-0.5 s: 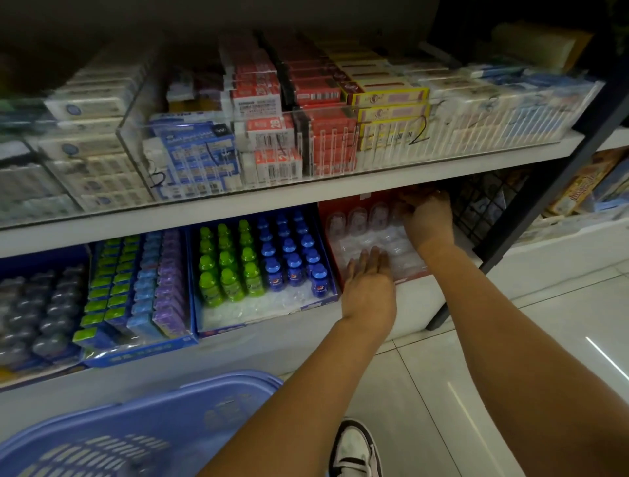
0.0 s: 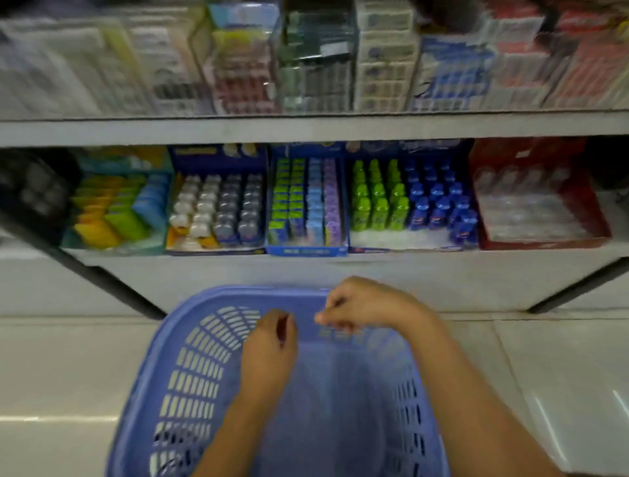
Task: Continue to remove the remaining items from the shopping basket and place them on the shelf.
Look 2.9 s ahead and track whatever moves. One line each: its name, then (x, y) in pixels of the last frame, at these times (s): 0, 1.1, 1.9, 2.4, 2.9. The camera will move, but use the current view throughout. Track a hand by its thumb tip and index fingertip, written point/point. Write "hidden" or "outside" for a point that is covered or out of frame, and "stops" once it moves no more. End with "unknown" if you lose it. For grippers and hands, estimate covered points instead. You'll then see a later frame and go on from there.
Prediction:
small clear glue bottle: hidden (280, 357) (565, 198) (555, 189) (554, 183)
small clear glue bottle: hidden hidden (458, 235) (500, 192) (531, 177)
left hand: (290, 317)/(293, 327) (273, 359)/(277, 359) (471, 232)/(462, 216) (503, 195)/(504, 167) (526, 168)/(527, 164)
right hand: (315, 320)/(330, 327) (279, 366)/(268, 353) (561, 197)/(562, 185) (530, 192)/(542, 181) (535, 189)/(542, 182)

